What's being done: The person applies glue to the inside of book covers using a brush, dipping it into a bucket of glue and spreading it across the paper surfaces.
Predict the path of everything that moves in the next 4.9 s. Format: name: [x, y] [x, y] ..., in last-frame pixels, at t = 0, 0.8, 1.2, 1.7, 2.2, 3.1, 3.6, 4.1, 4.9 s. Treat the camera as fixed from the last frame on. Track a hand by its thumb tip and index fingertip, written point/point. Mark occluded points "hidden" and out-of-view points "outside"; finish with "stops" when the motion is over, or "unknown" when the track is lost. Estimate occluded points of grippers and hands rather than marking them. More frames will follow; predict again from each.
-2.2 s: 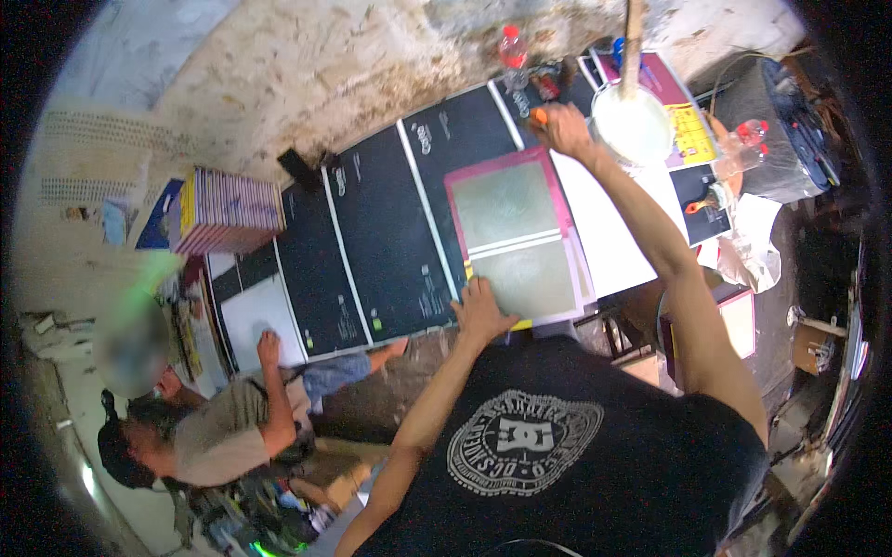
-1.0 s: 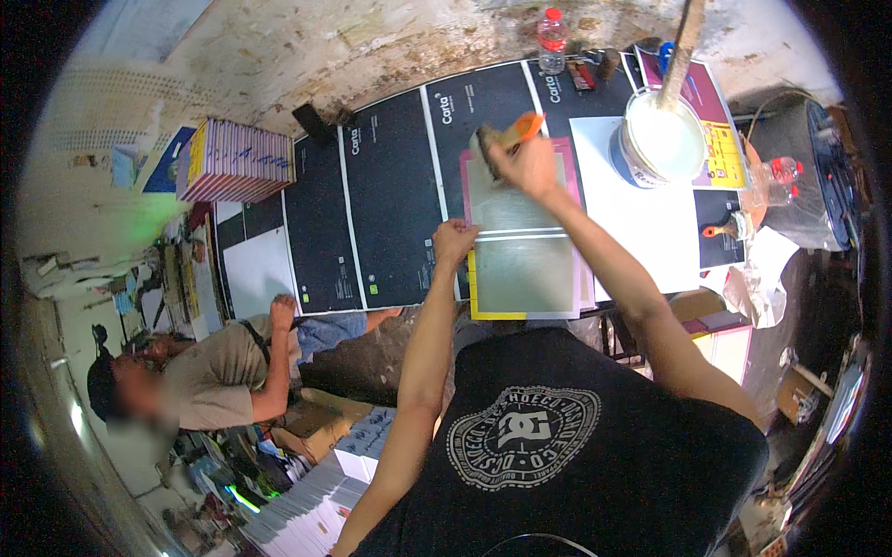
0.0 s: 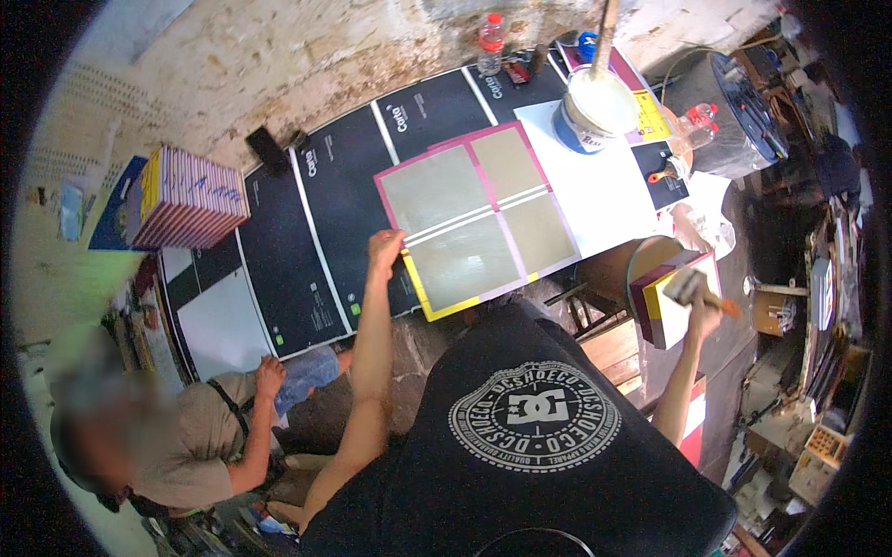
wide glue brush with orange-tipped handle: [700, 295] [693, 126] [607, 89] [605, 75] [611, 67] [527, 143] [528, 219] [515, 222] [581, 237]
open book cover with magenta and yellow edges: [449, 226] [332, 281] [250, 306] stops
left hand: [403, 234]/[403, 240] [290, 308]/[294, 312] [380, 368]/[391, 373] [473, 372]/[465, 376] [486, 291]/[453, 277] [502, 285]/[465, 228] [498, 293]/[464, 231] stops
right hand: [697, 284]/[700, 289] [704, 128]/[702, 123] [606, 86]/[611, 88] [598, 61]/[605, 73] [600, 54]/[607, 61] [515, 139]/[528, 146] [511, 217]/[524, 218] [518, 225]/[505, 222] [577, 232]/[588, 240]

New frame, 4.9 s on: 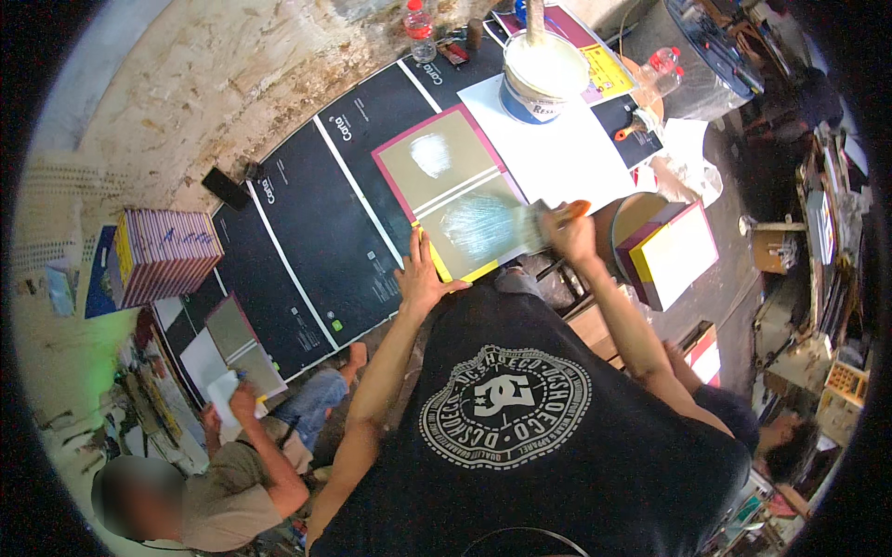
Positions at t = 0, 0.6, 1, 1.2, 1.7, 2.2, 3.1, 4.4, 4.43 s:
wide glue brush with orange-tipped handle: [549, 220] [433, 147] [436, 173] [483, 144] [440, 186] [556, 174] [474, 232] [454, 96] [453, 90]
left hand: [467, 289]/[422, 233] [461, 287]/[420, 227] [458, 288]/[419, 229] [458, 289]/[418, 231] [446, 287]/[408, 232] [454, 285]/[416, 227] [460, 292]/[420, 230] [523, 242]/[495, 234] [524, 242]/[495, 235]
right hand: [544, 216]/[558, 222] [430, 146]/[420, 142] [432, 187]/[437, 177] [470, 156]/[480, 151] [436, 189]/[447, 199] [534, 178]/[540, 165] [466, 243]/[475, 229] [447, 97]/[449, 91] [446, 95]/[446, 88]

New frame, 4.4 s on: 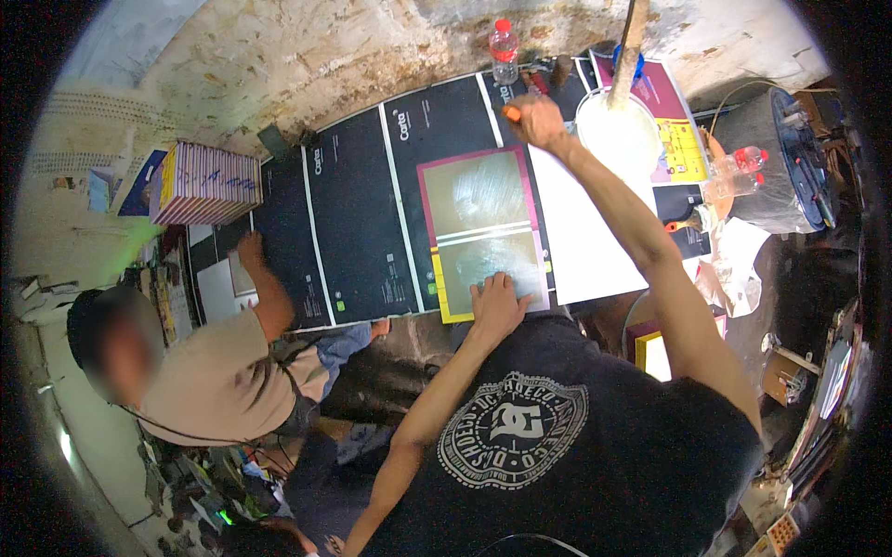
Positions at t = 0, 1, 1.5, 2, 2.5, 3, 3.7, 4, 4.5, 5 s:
wide glue brush with orange-tipped handle: [517, 121] [474, 183] [445, 187] [437, 140] [489, 111] [517, 151] [451, 87] [663, 177] [541, 253] [436, 225]
left hand: [529, 297]/[507, 278] [530, 300]/[512, 282] [529, 295]/[511, 280] [530, 295]/[512, 280] [528, 295]/[511, 279] [527, 294]/[510, 278] [506, 239]/[488, 227] [464, 140]/[444, 151] [485, 154]/[472, 171] [513, 151]/[497, 161]
right hand: [508, 124]/[511, 117] [473, 179]/[469, 163] [438, 186]/[446, 171] [439, 168]/[445, 150] [485, 133]/[484, 124] [514, 155]/[516, 144] [432, 103]/[431, 90] [668, 176]/[666, 162] [535, 258]/[529, 247] [431, 234]/[426, 219]

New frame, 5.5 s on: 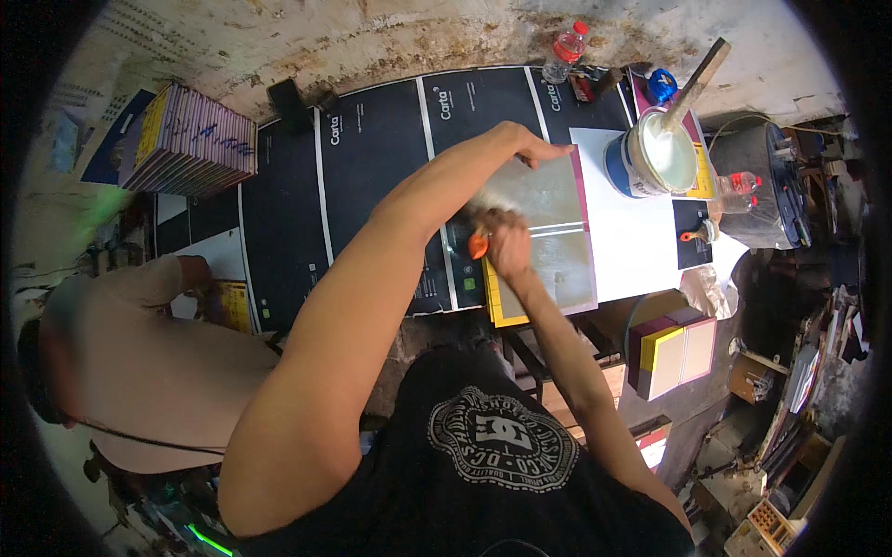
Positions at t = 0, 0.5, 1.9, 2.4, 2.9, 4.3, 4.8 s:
wide glue brush with orange-tipped handle: [485, 223] [470, 280] [517, 266] [496, 304] [499, 358] [548, 353] [571, 322]
left hand: [573, 154]/[550, 153] [570, 154]/[546, 156] [567, 165]/[537, 153] [570, 164]/[538, 153] [570, 163]/[537, 151] [571, 172]/[541, 156] [570, 176]/[539, 158]
right hand: [492, 232]/[484, 212] [483, 281]/[477, 270] [522, 275]/[515, 257] [502, 317]/[494, 292] [506, 356]/[498, 340] [553, 353]/[539, 339] [578, 323]/[566, 316]

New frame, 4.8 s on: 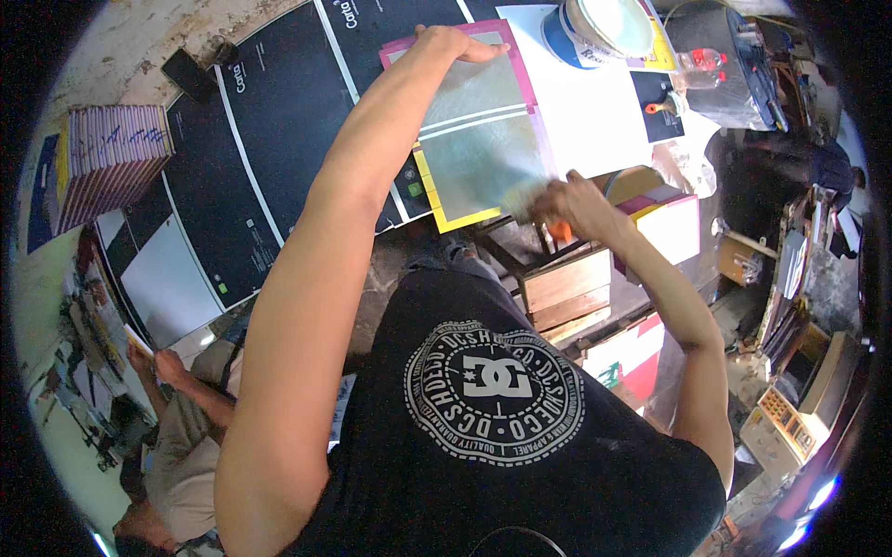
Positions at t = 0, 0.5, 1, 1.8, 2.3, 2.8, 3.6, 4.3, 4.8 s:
wide glue brush with orange-tipped handle: [541, 212] [547, 164] [601, 113] [535, 32] [539, 127] [590, 167] [648, 281] [461, 34] [532, 120]
open book cover with magenta and yellow edges: [474, 121] [474, 121] [474, 121] [474, 121] [474, 121] [474, 121] [479, 123] [460, 135] [462, 131]
left hand: [509, 53]/[472, 44] [507, 55]/[471, 48] [458, 181]/[431, 137] [460, 202]/[430, 153] [457, 203]/[427, 154] [454, 198]/[426, 148] [409, 117]/[410, 122] [392, 144]/[393, 150] [388, 144]/[388, 147]
right hand: [549, 212]/[534, 206] [557, 171]/[545, 166] [576, 111]/[581, 108] [515, 31]/[532, 44] [539, 119]/[542, 124] [578, 160]/[582, 170] [649, 271]/[653, 272] [440, 33]/[464, 37] [519, 107]/[530, 135]

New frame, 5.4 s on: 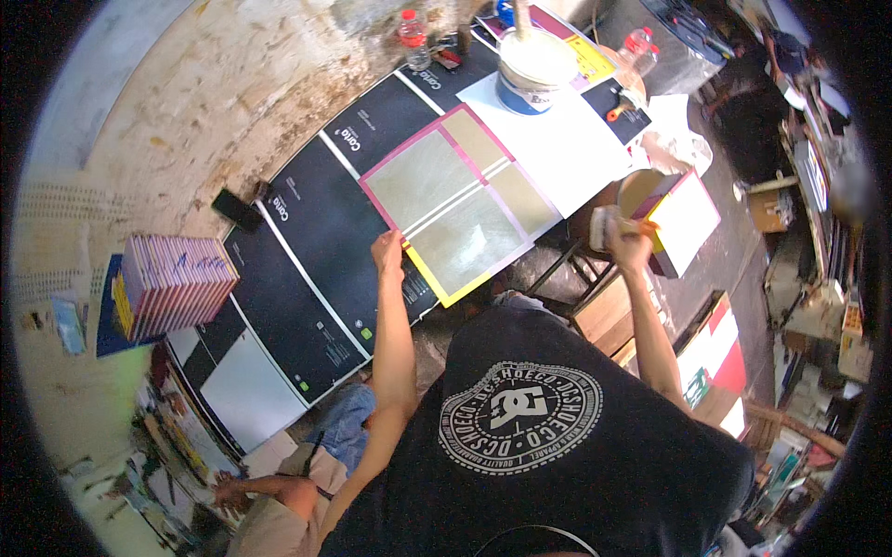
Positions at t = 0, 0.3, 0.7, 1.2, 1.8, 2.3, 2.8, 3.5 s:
wide glue brush with orange-tipped handle: [622, 228] [683, 281] [682, 163] [564, 32] [549, 12] [565, 35] [606, 54] [467, 156]
open book cover with magenta and yellow edges: [443, 212] [389, 251] [338, 299] [267, 370] stops
left hand: [395, 235]/[400, 240] [350, 268]/[351, 264] [297, 319]/[298, 321] [355, 326]/[359, 326] [495, 356]/[499, 358] [429, 330]/[419, 328] [421, 315]/[409, 315] [498, 261]/[468, 245]
right hand: [612, 222]/[619, 227] [680, 273]/[687, 274] [684, 157]/[679, 155] [562, 28]/[566, 29] outside/[546, 4] [557, 4]/[567, 21] [606, 27]/[615, 43] [464, 154]/[463, 147]

